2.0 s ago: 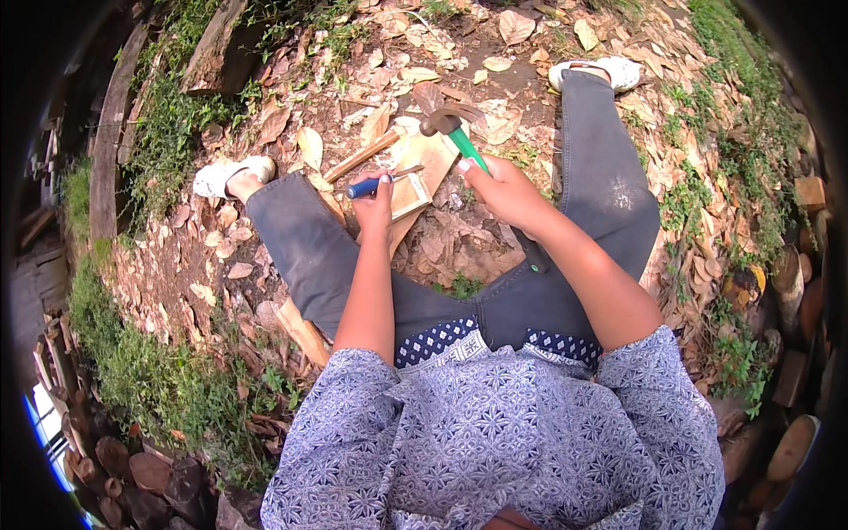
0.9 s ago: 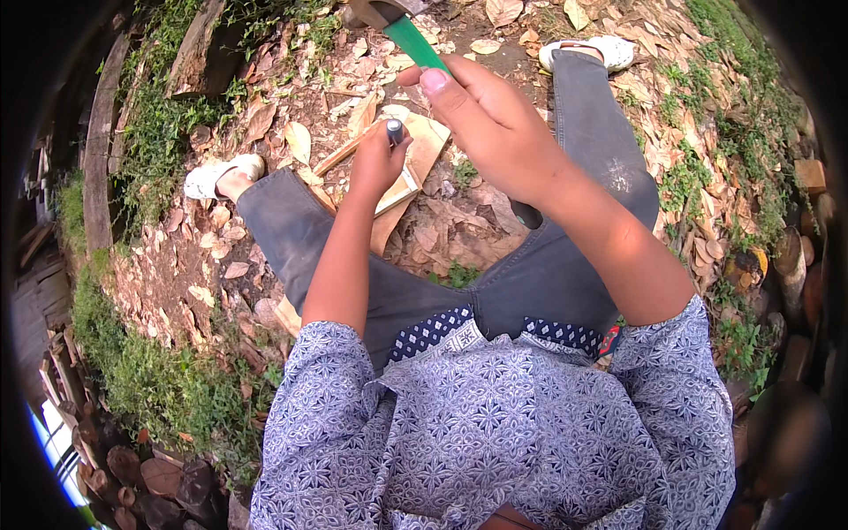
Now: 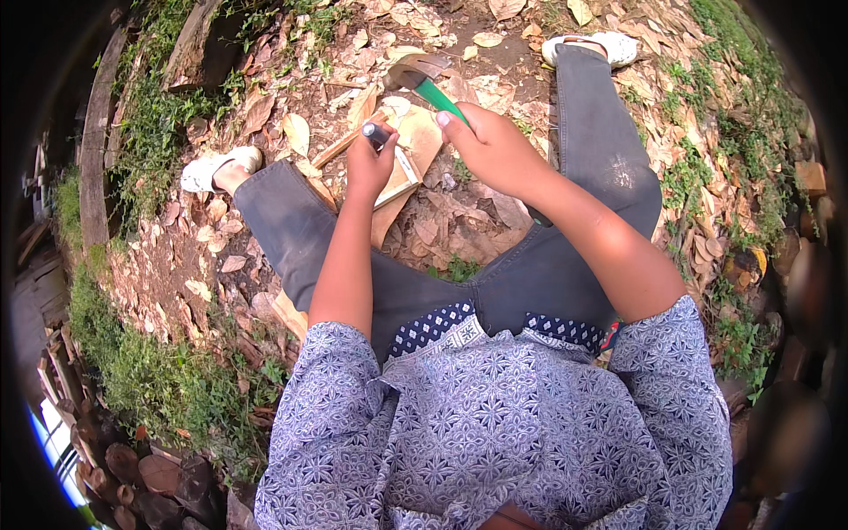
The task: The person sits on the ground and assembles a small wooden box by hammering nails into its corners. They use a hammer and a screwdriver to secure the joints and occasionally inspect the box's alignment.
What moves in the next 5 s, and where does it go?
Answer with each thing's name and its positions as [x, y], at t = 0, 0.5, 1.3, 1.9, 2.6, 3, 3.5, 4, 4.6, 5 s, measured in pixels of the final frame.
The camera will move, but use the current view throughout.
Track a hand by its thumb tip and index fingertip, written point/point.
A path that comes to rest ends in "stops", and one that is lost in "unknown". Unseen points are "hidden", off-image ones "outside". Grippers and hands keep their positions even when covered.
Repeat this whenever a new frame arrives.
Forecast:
green-handled claw hammer: [450, 110] [474, 119] [468, 103] [444, 112] [420, 87] [476, 112] [497, 119] [497, 118] [470, 96] [483, 114]
blue-handled screwdriver: [380, 139] [373, 134] [390, 127] [397, 121] [382, 131] [384, 147] [388, 140] [392, 143] stops
left hand: [393, 135]/[386, 134] [385, 133]/[380, 128] [404, 126]/[397, 124] [410, 122]/[403, 120] [400, 129]/[395, 125] [393, 141]/[389, 138] [403, 138]/[397, 136] [406, 143]/[401, 141] stops
right hand: [440, 120]/[451, 140] [469, 126]/[467, 151] [461, 108]/[459, 140] [421, 117]/[448, 127] [406, 97]/[432, 109] [461, 113]/[470, 138] [486, 118]/[489, 147] [487, 117]/[489, 146] [455, 104]/[455, 143] [466, 115]/[467, 149]

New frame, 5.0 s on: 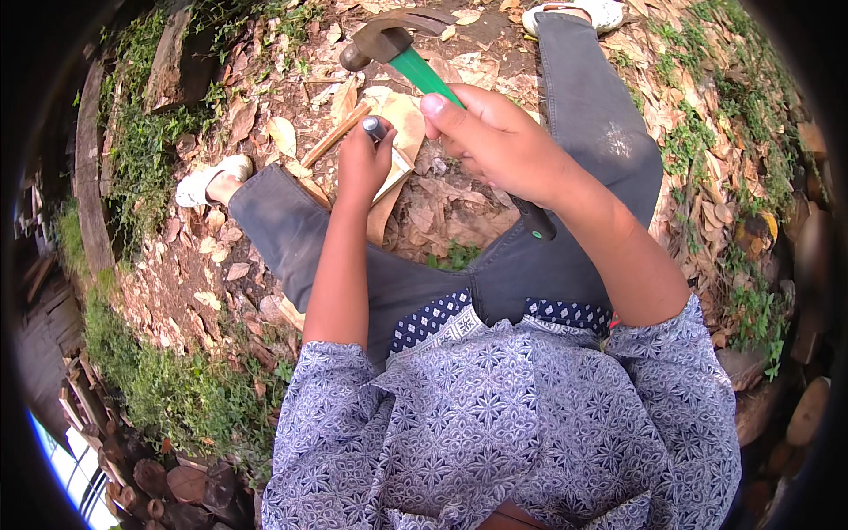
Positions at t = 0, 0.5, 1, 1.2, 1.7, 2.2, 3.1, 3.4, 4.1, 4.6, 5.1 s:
green-handled claw hammer: [445, 97] [461, 57] [468, 85] [476, 77] [428, 98] [440, 125] [491, 129] [490, 130] [486, 133] [485, 132] [472, 96]
blue-handled screwdriver: [378, 134] [388, 127] [379, 124] [389, 121] [382, 132] [384, 130] [380, 121] [374, 128] [380, 134] [386, 127] [397, 129]
left hand: [393, 133]/[385, 132] [403, 130]/[394, 128] [397, 127]/[389, 126] [403, 126]/[394, 124] [400, 129]/[392, 126] [395, 132]/[391, 126] [402, 123]/[391, 120] [391, 130]/[383, 125] [394, 134]/[387, 131] [402, 129]/[394, 127] [413, 135]/[401, 132]
right hand: [424, 100]/[435, 135] [436, 70]/[442, 111] [450, 87]/[450, 119] [458, 85]/[453, 117] [418, 113]/[435, 130] [430, 128]/[441, 137] [477, 116]/[475, 134] [473, 118]/[472, 136] [470, 120]/[468, 139] [469, 121]/[469, 139] [463, 120]/[442, 119]

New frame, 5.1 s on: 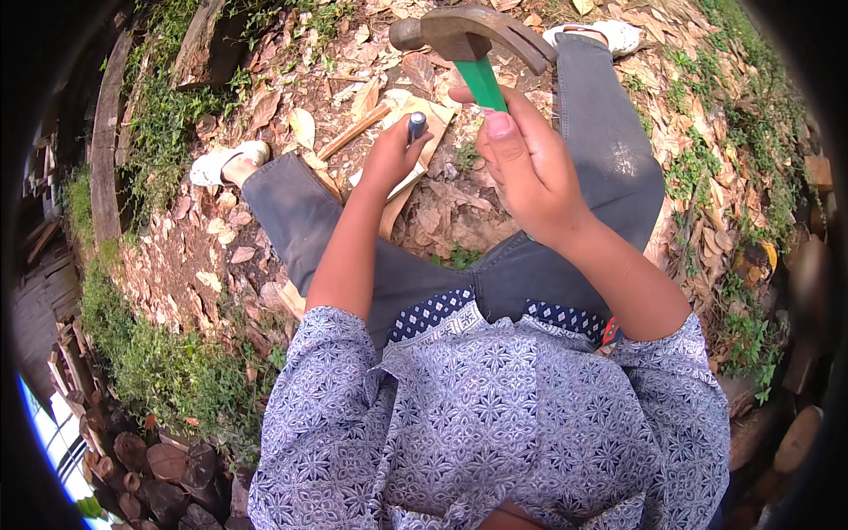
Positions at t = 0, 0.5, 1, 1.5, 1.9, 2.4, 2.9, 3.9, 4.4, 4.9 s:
green-handled claw hammer: [490, 101] [452, 137] [458, 136] [478, 123] [490, 130] [505, 148] [503, 150] [466, 121] [489, 147] [524, 143]
blue-handled screwdriver: [416, 130] [421, 133] [422, 131] [416, 140] [405, 150] [389, 108] [406, 136] [429, 148] [451, 148] [461, 163]
left hand: [431, 137]/[420, 133] [434, 140]/[423, 134] [434, 141]/[424, 137] [427, 146]/[421, 143] [424, 146]/[418, 143] [407, 105]/[400, 105] [425, 138]/[415, 135] [441, 151]/[433, 145] [448, 158]/[446, 142] [419, 190]/[386, 151]
right hand: [481, 121]/[462, 120] [454, 137]/[457, 139] [461, 144]/[470, 148] [462, 137]/[468, 147] [479, 127]/[472, 145] [499, 141]/[485, 158] [497, 139]/[484, 158] [462, 137]/[449, 139] [448, 164]/[467, 143] [489, 141]/[510, 130]

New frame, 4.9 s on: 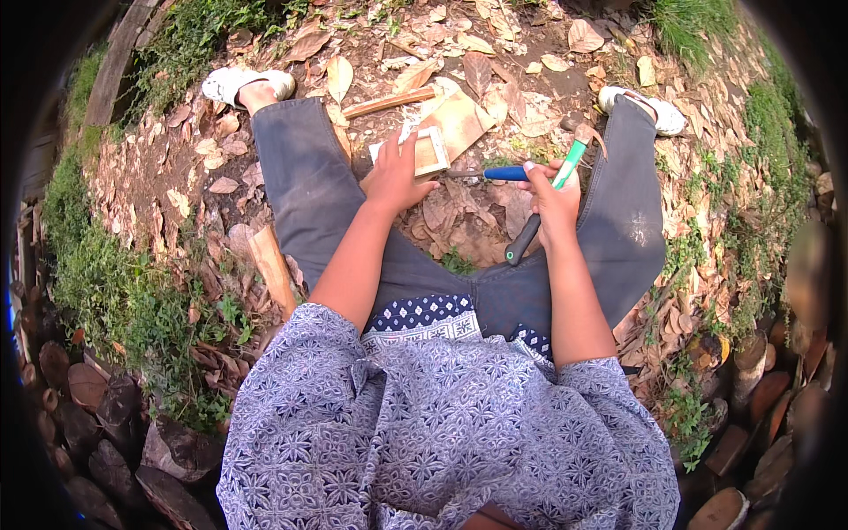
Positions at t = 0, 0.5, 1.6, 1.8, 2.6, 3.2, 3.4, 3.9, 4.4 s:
green-handled claw hammer: [559, 180] [562, 166] [558, 178] [551, 196] [525, 175] [461, 136] [454, 152] [445, 138] [461, 127]
blue-handled screwdriver: [490, 174] [498, 154] [485, 158] [489, 170] [499, 176] stops
left hand: [436, 183]/[421, 132] [421, 177]/[409, 136] [391, 138]/[417, 140] [403, 146]/[418, 156] [436, 182]/[400, 140] [439, 187]/[407, 142] unknown
right hand: [531, 165]/[550, 163] [538, 148]/[558, 149] [534, 164]/[544, 164] [531, 185]/[539, 184] [527, 170]/[525, 173] [466, 131]/[466, 131] [463, 147]/[467, 147] [458, 136]/[463, 139] [460, 135]/[467, 135]

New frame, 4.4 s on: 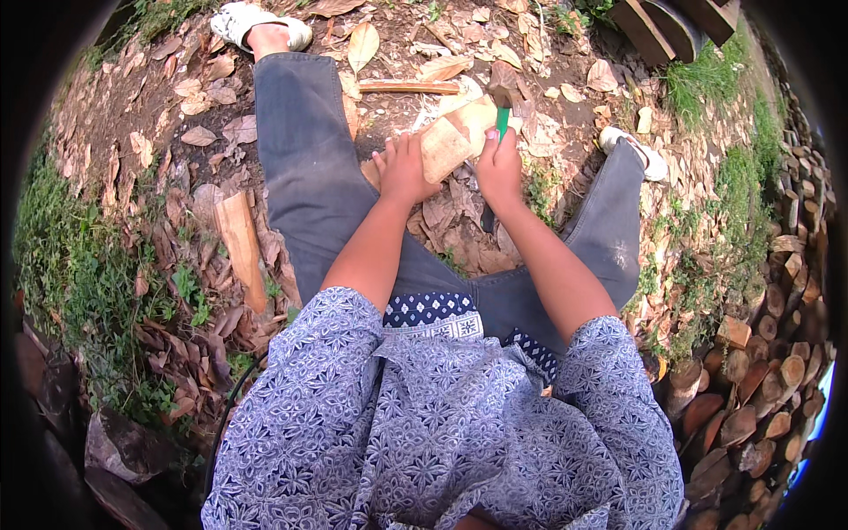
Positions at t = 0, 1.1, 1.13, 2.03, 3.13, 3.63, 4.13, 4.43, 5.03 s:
green-handled claw hammer: [500, 138] [481, 167] [480, 155] [505, 220] stops
small wooden box: [439, 150] [439, 154] [437, 153] [524, 87] hidden hidden hidden hidden [724, 18]
left hand: [436, 188]/[416, 135] [433, 191]/[415, 137] [431, 191]/[414, 138] [462, 124]/[563, 65] unknown
right hand: [481, 141]/[484, 142] [475, 157]/[481, 158] [474, 155]/[479, 156] [423, 206]/[406, 209] [404, 337]/[413, 260] [388, 339]/[406, 259] [387, 342]/[408, 266] [382, 337]/[396, 268] [382, 328]/[399, 253]

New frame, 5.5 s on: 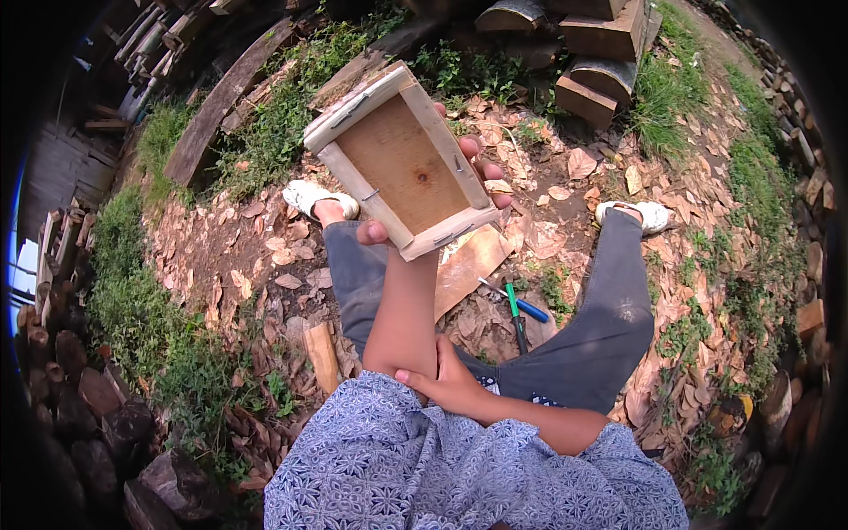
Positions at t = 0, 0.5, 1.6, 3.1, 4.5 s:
green-handled claw hammer: [515, 313] [515, 313] hidden [493, 311] [478, 315]
small wooden box: [401, 160] [406, 167] [436, 259] [448, 270] [448, 270]
left hand: [374, 236]/[434, 108] [382, 233]/[436, 117] [433, 285]/[456, 237] [449, 278]/[449, 280] [444, 275]/[448, 276]
right hand: [397, 373]/[418, 345] [400, 372]/[420, 347] [465, 278]/[468, 266] [487, 311]/[492, 312] [476, 318]/[481, 322]

